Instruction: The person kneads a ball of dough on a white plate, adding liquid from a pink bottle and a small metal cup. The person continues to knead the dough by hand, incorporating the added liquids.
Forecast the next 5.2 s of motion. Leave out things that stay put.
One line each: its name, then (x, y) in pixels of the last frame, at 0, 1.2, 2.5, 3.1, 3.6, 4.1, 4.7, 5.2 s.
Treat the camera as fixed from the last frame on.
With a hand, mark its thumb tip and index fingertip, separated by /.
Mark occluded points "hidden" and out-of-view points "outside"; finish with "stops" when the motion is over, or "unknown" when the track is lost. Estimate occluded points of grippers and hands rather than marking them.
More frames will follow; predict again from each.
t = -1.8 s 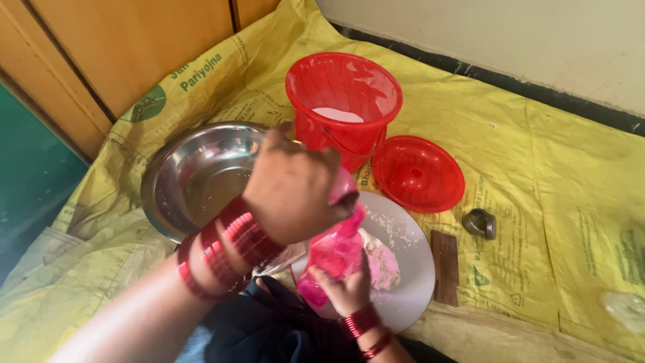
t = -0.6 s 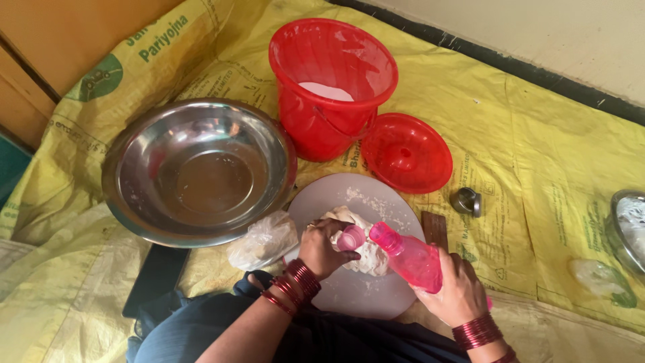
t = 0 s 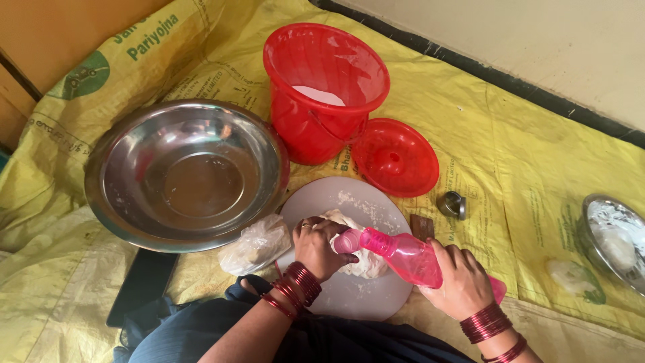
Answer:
pink plastic bottle: (423, 263) (435, 262) (467, 255) (534, 306) (539, 316) stops
pink bottle cap: (348, 241) (348, 242) (351, 243) (348, 241) (341, 232) (336, 230) (343, 242) (346, 241)
left hand: (355, 260)/(346, 231) (356, 263)/(346, 231) (356, 263)/(349, 233) (353, 260)/(346, 232) (347, 250)/(335, 223) (342, 246)/(332, 219) (336, 253)/(343, 230) (336, 250)/(348, 229)
right hand: (421, 280)/(432, 237) (433, 278)/(434, 230) (444, 270)/(476, 238) (500, 305)/(544, 305) (485, 345)/(497, 358) (453, 224)/(434, 232) (356, 237)/(345, 233) (347, 242)/(336, 238)

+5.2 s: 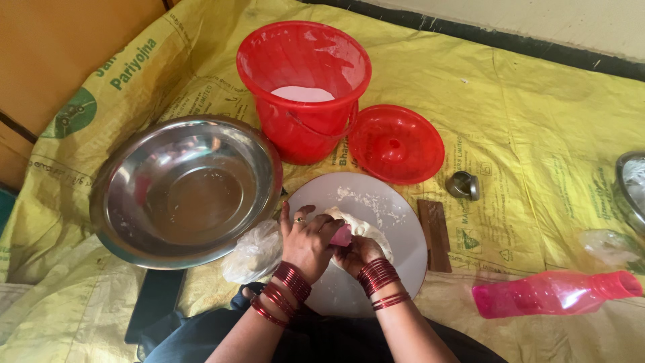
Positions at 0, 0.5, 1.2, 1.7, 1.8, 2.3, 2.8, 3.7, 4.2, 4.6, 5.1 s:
pink bottle cap: (341, 235) (328, 214) (303, 201) (298, 201) (299, 200) (293, 203) (296, 204) stops
lump of white dough: (358, 230) (358, 230) (358, 230) (358, 230) (358, 230) (358, 230) (358, 230) (358, 230) (328, 242) (358, 255) (344, 247)
left hand: (332, 246)/(340, 223) (332, 229)/(324, 201) (314, 214)/(294, 193) (309, 214)/(289, 193) (309, 215)/(289, 193) (303, 215)/(284, 193) (304, 217)/(286, 195) (305, 220)/(286, 197) (303, 221)/(284, 199) (304, 225)/(284, 204) (308, 220)/(287, 199)
right hand: (352, 235)/(340, 232) (336, 217)/(330, 217) (367, 227)/(368, 236) (360, 195)/(359, 206) (371, 203)/(373, 216) (326, 210)/(330, 223) (375, 225)/(383, 241) (354, 208)/(357, 209) (315, 244)/(322, 212) (307, 252)/(316, 231) (316, 221)/(319, 216)

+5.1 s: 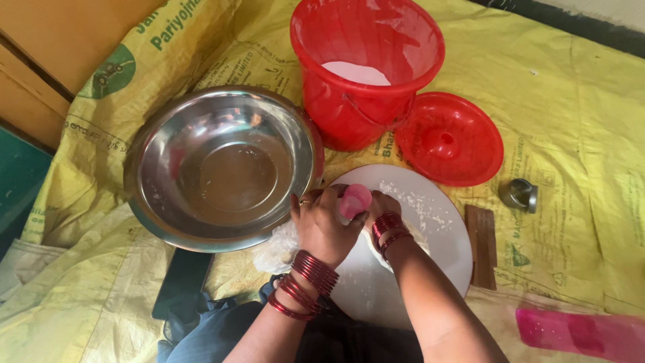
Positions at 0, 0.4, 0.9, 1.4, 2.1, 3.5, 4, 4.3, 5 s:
lump of white dough: (388, 240) (397, 243) (380, 229) (389, 205) (380, 247) (414, 243) (394, 259) (380, 252) (386, 215)
right hand: (359, 208)/(362, 202) (352, 267)/(360, 231) (374, 251)/(387, 223) (391, 199)/(398, 196) (374, 276)/(378, 262) (367, 216)/(371, 212) (344, 266)/(350, 239) (378, 268)/(395, 236) (386, 204)/(395, 207)

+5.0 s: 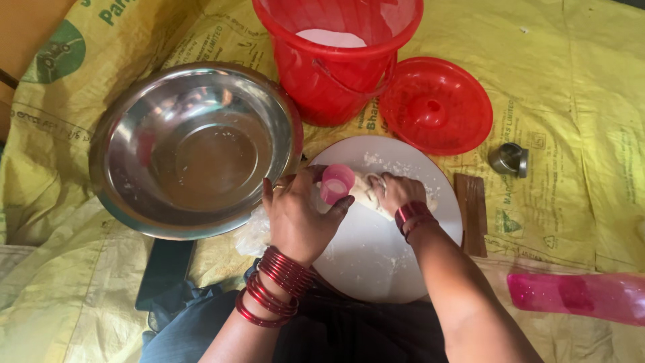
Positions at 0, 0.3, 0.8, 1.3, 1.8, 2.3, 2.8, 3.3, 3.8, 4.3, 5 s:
lump of white dough: (371, 194) (371, 198) (372, 222) (366, 227) (367, 215) (373, 203) (366, 230) (387, 225) (405, 208) (397, 232) (403, 250)
right hand: (372, 182)/(381, 184) (373, 199)/(386, 189) (363, 255)/(374, 226) (386, 244)/(396, 217) (383, 222)/(387, 209) (390, 197)/(398, 199) (385, 255)/(388, 236) (331, 218)/(341, 201) (348, 190)/(350, 171) (337, 246)/(349, 227) (402, 288)/(407, 283)

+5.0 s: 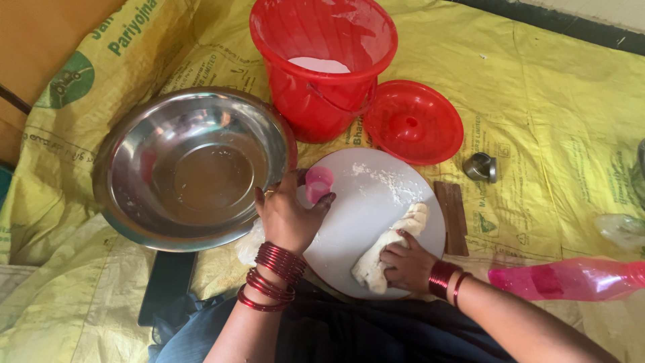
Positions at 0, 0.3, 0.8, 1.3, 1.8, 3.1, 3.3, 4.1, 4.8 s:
lump of white dough: (389, 248) (377, 246) (382, 235) (362, 208) (369, 202) (383, 218) (379, 220) (366, 226) (363, 216)
right hand: (390, 284)/(395, 278) (361, 291)/(369, 274) (322, 220)/(331, 211) (347, 179)/(344, 171) (387, 185)/(378, 164) (373, 274)/(391, 253) (382, 272)/(385, 257) (367, 238)/(352, 210) (367, 230)/(361, 217)

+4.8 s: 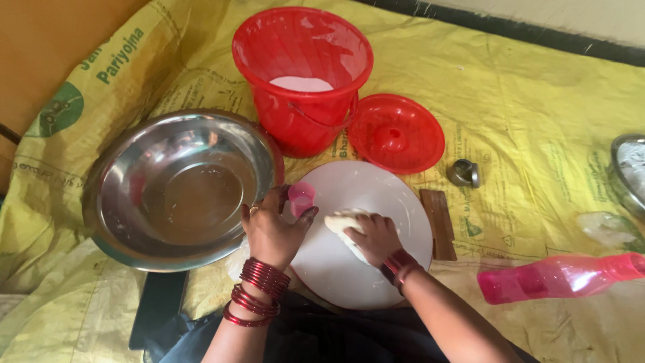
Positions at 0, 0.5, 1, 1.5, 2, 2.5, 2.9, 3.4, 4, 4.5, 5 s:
pink bottle cap: (300, 199) (304, 197) (308, 200) (313, 205) (305, 205) (305, 203) (307, 201) (306, 199) (294, 198) (300, 201) (300, 200)
lump of white dough: (351, 229) (392, 247) (397, 259) (380, 245) (383, 234) (378, 252) (373, 214) (370, 236) (359, 247) (358, 228) (352, 231)
left hand: (315, 211)/(289, 187) (317, 212)/(294, 190) (320, 214)/(296, 190) (325, 219)/(304, 196) (318, 219)/(296, 197) (317, 218)/(294, 193) (318, 217)/(297, 192) (319, 215)/(295, 188) (310, 211)/(284, 188) stops
right hand: (356, 242)/(348, 230) (397, 257)/(404, 254) (394, 289)/(394, 227) (365, 255)/(369, 220) (366, 214)/(378, 207) (365, 238)/(380, 230) (369, 239)/(374, 210) (378, 211)/(375, 206) (350, 284)/(343, 235) (344, 213)/(353, 206) (339, 216)/(357, 208)

